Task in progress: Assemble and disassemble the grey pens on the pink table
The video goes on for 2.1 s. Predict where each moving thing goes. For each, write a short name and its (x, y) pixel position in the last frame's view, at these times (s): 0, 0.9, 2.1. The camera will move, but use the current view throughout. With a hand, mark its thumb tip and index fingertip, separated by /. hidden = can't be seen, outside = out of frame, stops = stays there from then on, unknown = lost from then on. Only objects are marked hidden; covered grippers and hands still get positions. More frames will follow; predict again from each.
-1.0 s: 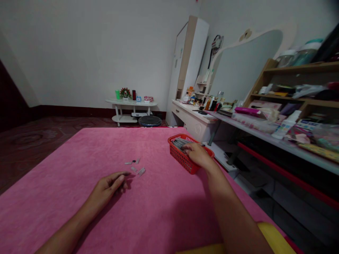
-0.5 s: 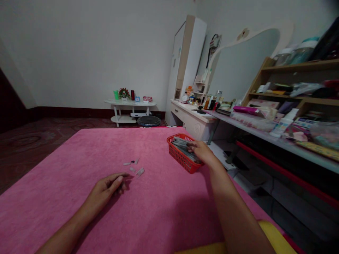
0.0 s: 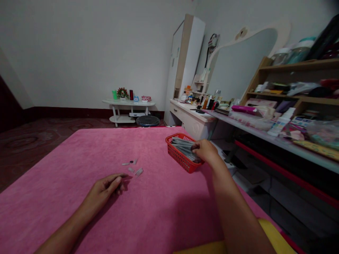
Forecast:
handful of small pen caps: (133, 169) (133, 169) (150, 181)
left hand: (123, 178)/(129, 177) (115, 172)/(119, 173) (155, 186)/(159, 174)

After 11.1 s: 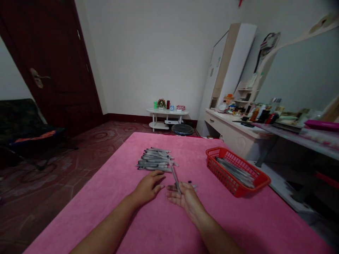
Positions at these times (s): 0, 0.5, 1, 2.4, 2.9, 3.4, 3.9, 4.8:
grey pen: (175, 178) (179, 171) (153, 182) (144, 173) (160, 182) (161, 184) (161, 187) (161, 188)
clear pen cap: hidden hidden hidden (150, 203) (149, 211) stops
left hand: (163, 186)/(168, 177) (166, 182)/(170, 177) (154, 177)/(157, 176) (146, 173)/(148, 173) (153, 184)/(157, 180) (151, 185)/(155, 184) (151, 186)/(155, 185) (151, 187)/(155, 187)
right hand: (177, 181)/(176, 185) (183, 174)/(183, 180) (159, 186)/(155, 197) (153, 200)/(155, 201) (171, 179)/(171, 190) (169, 184)/(170, 190) (169, 187)/(170, 193) (171, 191)/(169, 192)

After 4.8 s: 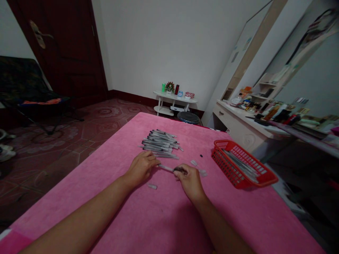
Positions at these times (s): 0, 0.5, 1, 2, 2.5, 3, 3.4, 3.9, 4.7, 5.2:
handful of small pen caps: (200, 169) (200, 169) (198, 166) (194, 162) (194, 163) (184, 168) (174, 172) (160, 178) stops
grey pen: (166, 168) (166, 167) (158, 155) (155, 149) (154, 149) (153, 148) (152, 147) (155, 151) (164, 165) (150, 148)
left hand: (157, 166)/(160, 166) (156, 165)/(157, 169) (150, 158)/(150, 164) (150, 153)/(149, 162) (150, 153)/(149, 162) (149, 151)/(149, 160) (148, 151)/(149, 159) (153, 156)/(156, 158) (157, 164)/(159, 167) (148, 150)/(146, 149)
right hand: (176, 172)/(174, 173) (179, 169)/(174, 170) (181, 170)/(178, 169) (194, 156)/(194, 151) (191, 162)/(192, 160) (185, 166)/(187, 167) (150, 169)/(153, 169) (195, 152)/(173, 154) (174, 163)/(174, 168) (210, 153)/(209, 154)

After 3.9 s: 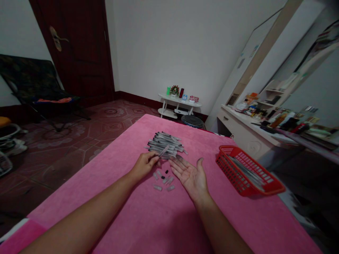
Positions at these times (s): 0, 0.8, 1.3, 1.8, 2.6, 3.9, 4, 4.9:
handful of small pen caps: (164, 180) (164, 180) (164, 180) (164, 180) (169, 188) hidden hidden (163, 179)
grey pen: (162, 153) (170, 167) (157, 150) hidden hidden hidden hidden hidden
grey pen: hidden hidden hidden (159, 158) (186, 154) (211, 167) (211, 167) (176, 164)
thin black pen refill: hidden hidden (200, 151) (195, 157) stops
left hand: (159, 157)/(162, 160) (164, 165)/(165, 168) (155, 152)/(153, 150) (159, 154)/(160, 153) (175, 198)/(182, 180) (174, 180)/(172, 181) (173, 176)/(171, 178) (160, 163)/(168, 161)
right hand: (201, 156)/(179, 157) (180, 166)/(179, 170) (216, 158)/(214, 158) (191, 166)/(189, 166) (189, 162)/(187, 161) (218, 175)/(216, 170) (220, 173)/(218, 170) (186, 169)/(184, 164)

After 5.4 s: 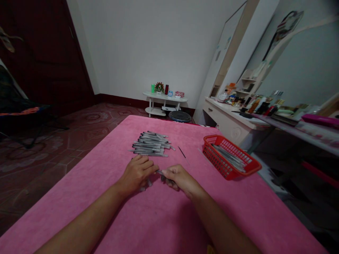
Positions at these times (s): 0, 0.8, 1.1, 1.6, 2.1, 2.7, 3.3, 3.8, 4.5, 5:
grey pen: (158, 171) (138, 148) (148, 158) (150, 161) (151, 162) (151, 161) (150, 162) (145, 160) (140, 156) (150, 162)
clear pen cap: (164, 173) (157, 177) stops
left hand: (154, 171)/(159, 169) (138, 148)/(136, 148) (144, 153)/(140, 153) (146, 156)/(142, 154) (147, 156)/(142, 155) (147, 157)/(143, 155) (148, 157)/(143, 156) (141, 153)/(138, 153) (136, 150)/(134, 151) (150, 160)/(147, 159)
right hand: (161, 170)/(162, 182) (158, 179)/(154, 178) (163, 165)/(160, 173) (161, 168)/(162, 171) (163, 169)/(162, 172) (162, 170)/(161, 170) (162, 171)/(162, 174) (162, 184)/(162, 181) (183, 170)/(183, 172) (161, 173)/(159, 171)

